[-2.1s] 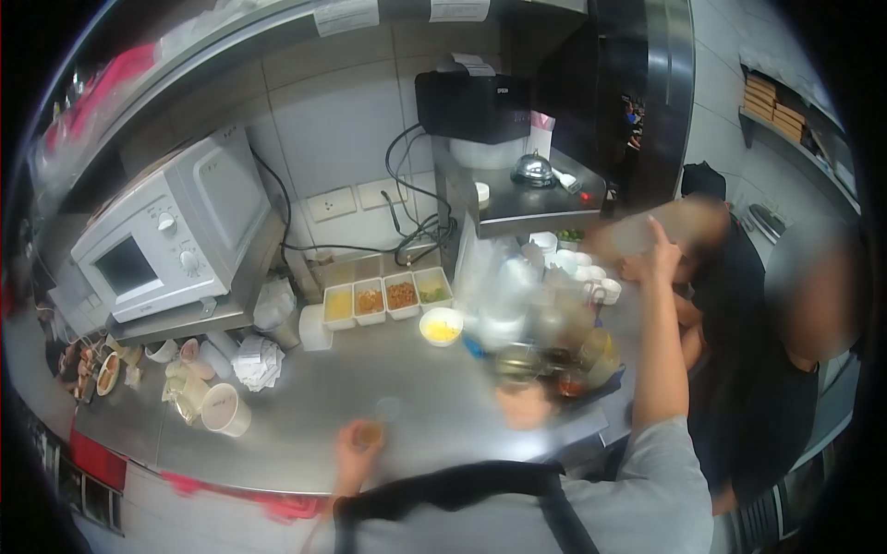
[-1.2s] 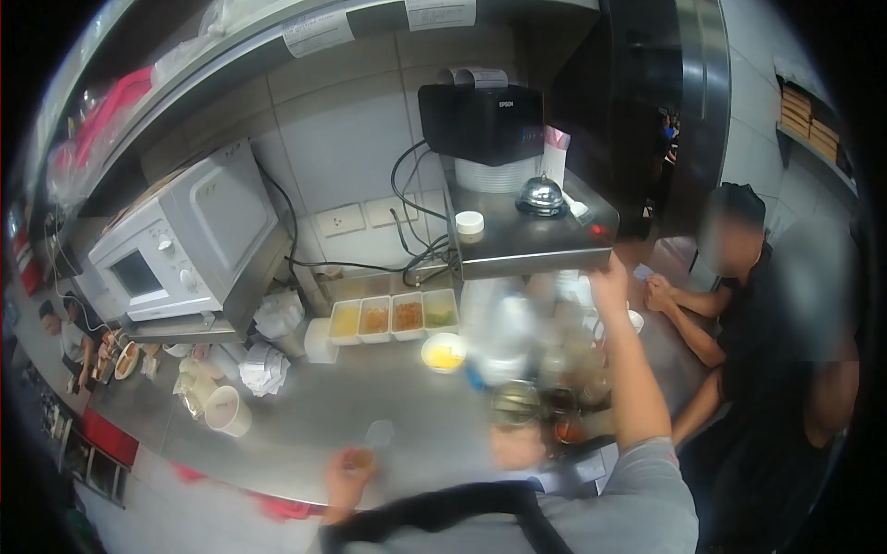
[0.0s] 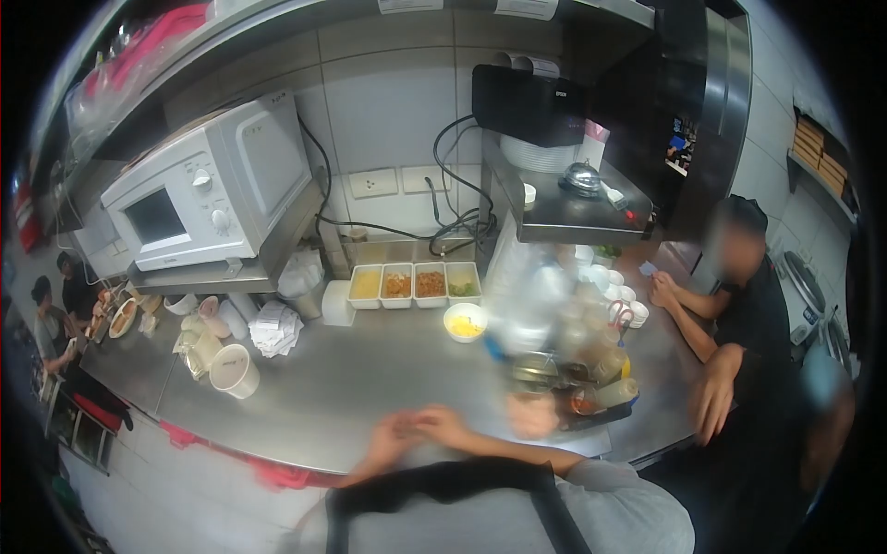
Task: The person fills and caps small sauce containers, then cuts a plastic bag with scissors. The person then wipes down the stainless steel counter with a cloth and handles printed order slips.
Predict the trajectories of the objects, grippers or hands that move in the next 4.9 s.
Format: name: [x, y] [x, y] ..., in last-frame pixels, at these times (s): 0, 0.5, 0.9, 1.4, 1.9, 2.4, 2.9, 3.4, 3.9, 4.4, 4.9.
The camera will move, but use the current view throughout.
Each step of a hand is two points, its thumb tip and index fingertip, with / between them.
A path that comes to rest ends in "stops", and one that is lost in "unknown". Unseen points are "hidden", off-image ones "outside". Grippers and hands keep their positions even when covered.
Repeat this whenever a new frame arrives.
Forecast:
small clear lidded cup of brown sauce: [413, 427] [407, 425] [402, 418] [404, 419] [403, 429] [404, 430] [402, 431] [400, 414] stops
left hand: [419, 433]/[411, 415] [403, 422]/[395, 414] [404, 427]/[394, 426] [405, 430]/[399, 431] [399, 435]/[395, 429] [399, 433]/[393, 426] [396, 424]/[393, 428] [372, 456]/[368, 449] [360, 488]/[359, 484] [373, 457]/[366, 432] [314, 371]/[304, 346]
right hand: [417, 426]/[417, 420] [413, 421]/[414, 413] [401, 427]/[401, 420] [402, 427]/[405, 419] [403, 426]/[405, 419] [398, 423]/[405, 419] [406, 431]/[402, 422] [569, 298]/[599, 277] [541, 323]/[569, 301] [591, 348]/[613, 331] [620, 345]/[639, 327]

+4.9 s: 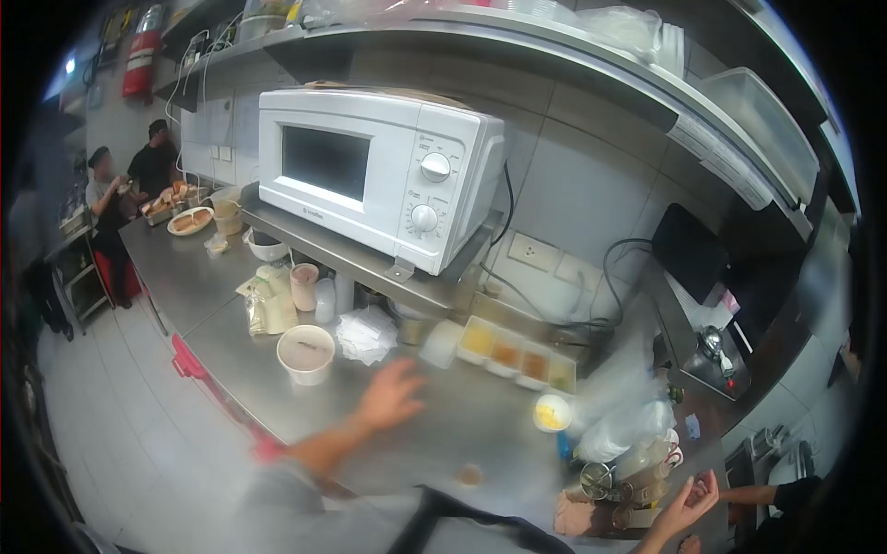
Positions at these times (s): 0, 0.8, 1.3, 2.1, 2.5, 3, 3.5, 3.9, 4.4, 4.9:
small clear lidded cup for red sauce: hidden hidden hidden hidden [351, 477] [354, 522] [400, 527] [425, 496] [453, 492] [437, 496]
squeeze bottle of red-orange sauce: hidden hidden hidden hidden hidden hidden [687, 401] [734, 457] [526, 499] [519, 494]
left hand: [417, 407]/[421, 379] [350, 283]/[347, 270] [342, 276]/[343, 265] [378, 366]/[392, 345] [360, 475]/[354, 474] [370, 532]/[362, 532] [417, 530]/[406, 526] [430, 509]/[424, 499] [456, 504]/[452, 464] [441, 508]/[433, 468]
right hand: [694, 481]/[711, 472] [690, 482]/[693, 476] [675, 485]/[679, 479] [707, 480]/[713, 472] [675, 405]/[676, 398] [671, 399]/[667, 389] [695, 391]/[717, 382] [738, 452]/[750, 432] [530, 517]/[519, 481] [511, 507]/[489, 476]

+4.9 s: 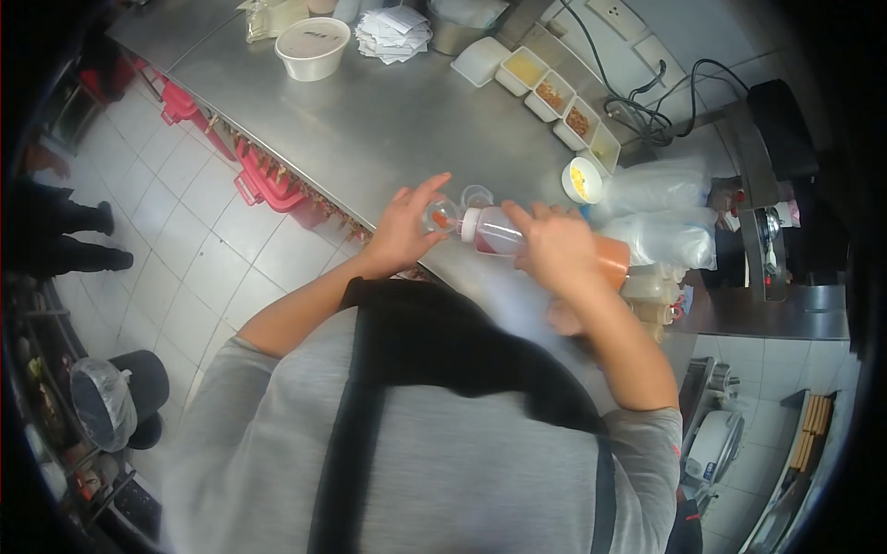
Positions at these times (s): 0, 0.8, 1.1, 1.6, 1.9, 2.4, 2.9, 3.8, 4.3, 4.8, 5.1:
small clear lidded cup for red sauce: [441, 217] [448, 217] [515, 220] [457, 209] [419, 219] [457, 214] [407, 207] [404, 204] [403, 205] [405, 205] [486, 207]
squeeze bottle of red-orange sauce: [543, 245] [551, 261] [563, 300] [735, 326] [714, 250] hidden hidden hidden hidden hidden hidden
left hand: [441, 236]/[445, 175] [452, 237]/[457, 177] [512, 244]/[522, 176] [460, 229]/[460, 168] [429, 239]/[416, 176] [462, 239]/[452, 165] [415, 227]/[407, 172] [397, 196]/[393, 192] [402, 203]/[394, 192] [403, 202]/[398, 197] [437, 181]/[438, 173]
right hand: [527, 261]/[513, 207] [532, 276]/[531, 225] [548, 317]/[580, 267] [737, 323]/[742, 336] [703, 241]/[719, 256] [689, 298]/[690, 296] [425, 208]/[423, 203] [412, 197]/[413, 187] [408, 209]/[411, 199] [410, 207]/[409, 201] [491, 198]/[489, 194]

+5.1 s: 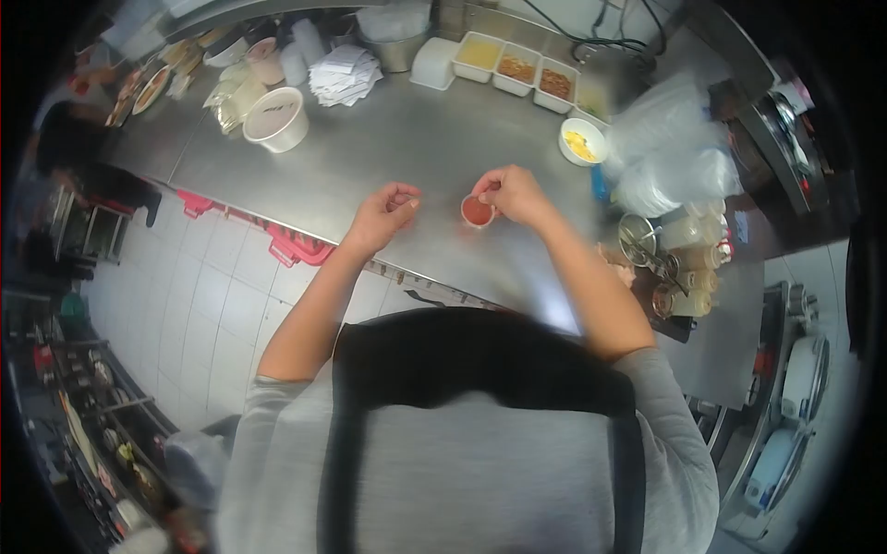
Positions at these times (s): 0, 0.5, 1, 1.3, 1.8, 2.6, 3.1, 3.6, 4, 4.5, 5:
small clear plastic bag: hidden hidden hidden [729, 166] [728, 167] [580, 157] [577, 255] [583, 261] [573, 247] [539, 264] [467, 277]
left hand: [417, 205]/[418, 195] [501, 235]/[512, 207] [484, 225]/[487, 208] [483, 224]/[487, 206] [486, 225]/[489, 205] [554, 228]/[542, 167] [542, 289]/[556, 250] [552, 280]/[567, 258] [542, 290]/[544, 275] [517, 280]/[518, 248] [434, 261]/[422, 231]
right hand: [478, 200]/[476, 196] [577, 162]/[578, 143] [739, 183]/[749, 193] [735, 182]/[741, 191] [754, 177]/[752, 183] [569, 296]/[575, 279] [592, 266]/[600, 246] [552, 303]/[564, 281] [603, 274]/[603, 262] [558, 267]/[582, 220] [499, 305]/[487, 257]

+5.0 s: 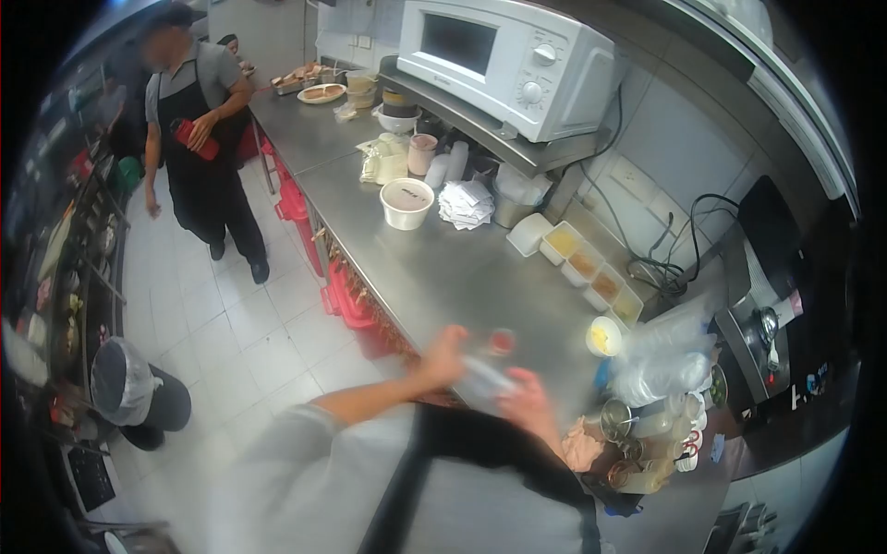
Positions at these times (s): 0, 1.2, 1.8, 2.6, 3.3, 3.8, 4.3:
small clear lidded cup for red sauce: [502, 341] [462, 344] [468, 342] [477, 340] [480, 328] hidden hidden
small clear plastic bag: [485, 381] [458, 355] [481, 339] [475, 337] [482, 323] [486, 343] [512, 333]
left hand: [465, 363]/[469, 337] [451, 357]/[456, 333] [465, 345]/[470, 341] [447, 289]/[459, 269] [487, 364]/[486, 336] [482, 365]/[491, 345] [487, 363]/[494, 348]
right hand: [501, 404]/[509, 369] [461, 360]/[467, 340] [492, 332]/[497, 321] [459, 356]/[469, 325] [518, 354]/[536, 305] [489, 342]/[495, 329] [466, 354]/[458, 336]

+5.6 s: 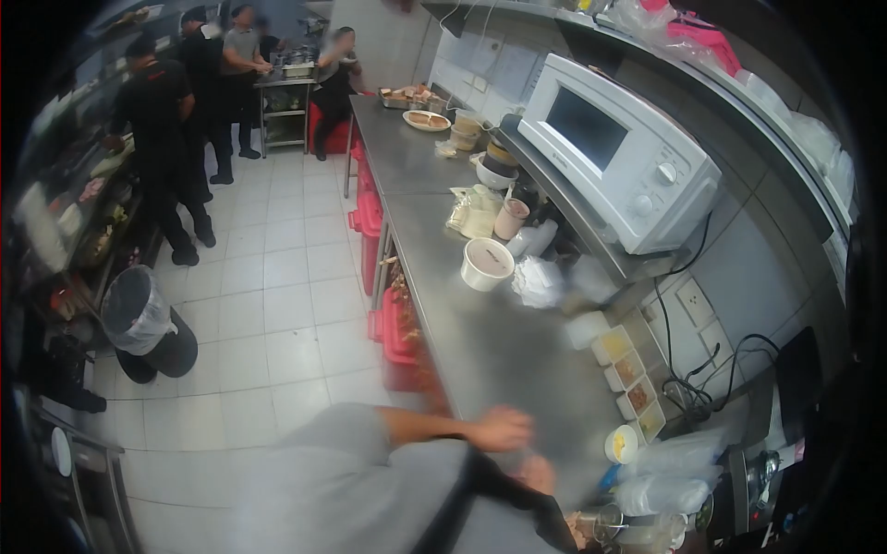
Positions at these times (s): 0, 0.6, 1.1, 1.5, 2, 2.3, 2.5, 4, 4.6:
small clear plastic bag: [518, 457] [600, 460] [539, 439] [530, 446] [540, 439] [543, 419] [540, 419] [519, 437] hidden
left hand: [514, 446]/[520, 443] [588, 456]/[596, 451] [538, 434]/[540, 427] [527, 436]/[531, 435] [528, 435]/[533, 435] [533, 423]/[534, 417] [531, 425]/[534, 416] [515, 442]/[516, 439] [524, 442]/[529, 423]
right hand: [530, 458]/[519, 466] [563, 450]/[545, 460] [542, 440]/[546, 439] [538, 453]/[544, 452] [548, 452]/[554, 447] [527, 439]/[547, 429] [524, 436]/[550, 423] [516, 447]/[522, 444] [520, 446]/[525, 448]

